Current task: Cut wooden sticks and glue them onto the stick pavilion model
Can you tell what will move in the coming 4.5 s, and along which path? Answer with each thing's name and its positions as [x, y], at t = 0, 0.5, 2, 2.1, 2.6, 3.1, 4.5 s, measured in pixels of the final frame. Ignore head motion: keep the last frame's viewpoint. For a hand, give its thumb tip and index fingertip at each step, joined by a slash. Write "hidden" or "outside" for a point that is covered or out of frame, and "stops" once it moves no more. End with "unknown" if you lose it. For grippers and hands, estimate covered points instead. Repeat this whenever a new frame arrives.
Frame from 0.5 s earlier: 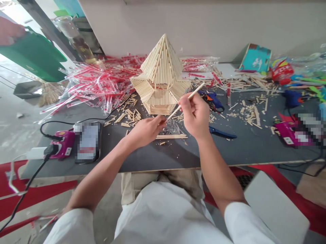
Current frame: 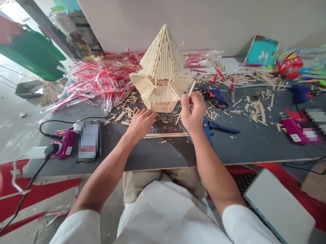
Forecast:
long wooden stick: [185, 103] [190, 107] [185, 103] [184, 102] [186, 97] [188, 99] [193, 101]
left hand: [156, 119]/[157, 117] [165, 127]/[164, 120] [154, 109]/[144, 93] [156, 109]/[149, 88] [156, 102]/[162, 94] [153, 107]/[160, 100] [148, 109]/[144, 117]
right hand: [186, 95]/[183, 105] [196, 97]/[185, 105] [178, 105]/[180, 115] [177, 105]/[181, 116] [180, 101]/[180, 108] [181, 101]/[177, 105] [194, 95]/[189, 106]

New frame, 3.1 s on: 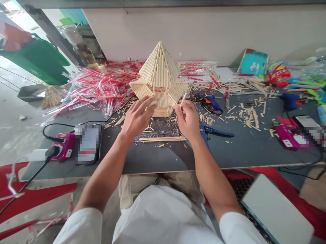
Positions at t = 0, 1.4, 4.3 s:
wooden stick pavilion model: [159, 82] [159, 82] [156, 67]
long wooden stick: [181, 107] [190, 108] [188, 63]
left hand: [151, 112]/[158, 106] [147, 114]/[142, 122] [153, 94]/[147, 96]
right hand: [177, 108]/[174, 110] [189, 102]/[185, 112] [190, 77]/[191, 65]

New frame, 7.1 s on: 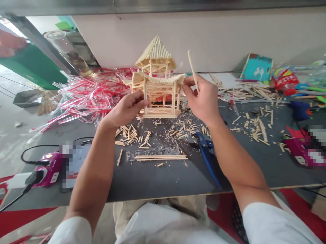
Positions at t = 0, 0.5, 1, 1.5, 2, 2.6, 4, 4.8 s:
long wooden stick: [194, 75] [194, 74] [203, 72] hidden [222, 120] [191, 149] [184, 139] [172, 133]
left hand: [150, 102]/[148, 106] [152, 100]/[150, 103] [138, 104]/[139, 101] [109, 143]/[111, 141] [103, 190]/[104, 186] [158, 139]/[159, 130] [92, 100]/[94, 93] [148, 105]/[145, 108]
right hand: [181, 87]/[180, 84] [181, 88]/[182, 80] [202, 80]/[198, 80] [209, 105]/[200, 107] [213, 109]/[211, 108] [184, 134]/[183, 131] [180, 131]/[178, 129] [187, 123]/[188, 123]

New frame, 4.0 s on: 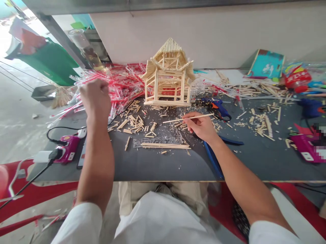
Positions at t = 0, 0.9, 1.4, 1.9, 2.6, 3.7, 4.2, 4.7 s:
long wooden stick: [188, 118] [181, 117] stops
clear plastic ruler: [158, 142] [158, 142] [158, 142] [158, 142] [155, 141] hidden hidden [187, 122]
left hand: [106, 89]/[107, 84] [156, 94]/[153, 97] unknown
right hand: [184, 120]/[182, 119] [192, 114]/[192, 115] [182, 119]/[183, 121] [169, 146]/[168, 137] [166, 141]/[163, 137] unknown

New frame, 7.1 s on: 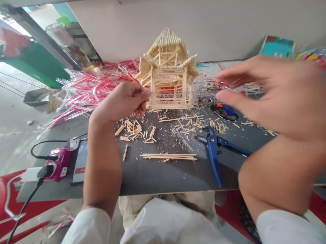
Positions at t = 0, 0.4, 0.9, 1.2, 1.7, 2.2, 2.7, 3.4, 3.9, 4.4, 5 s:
left hand: [152, 96]/[147, 105] [153, 95]/[148, 103] [153, 99]/[150, 103] [155, 98]/[149, 106] [155, 98]/[149, 108] [160, 99]/[149, 108] [157, 96]/[149, 109] [157, 97]/[149, 110] stops

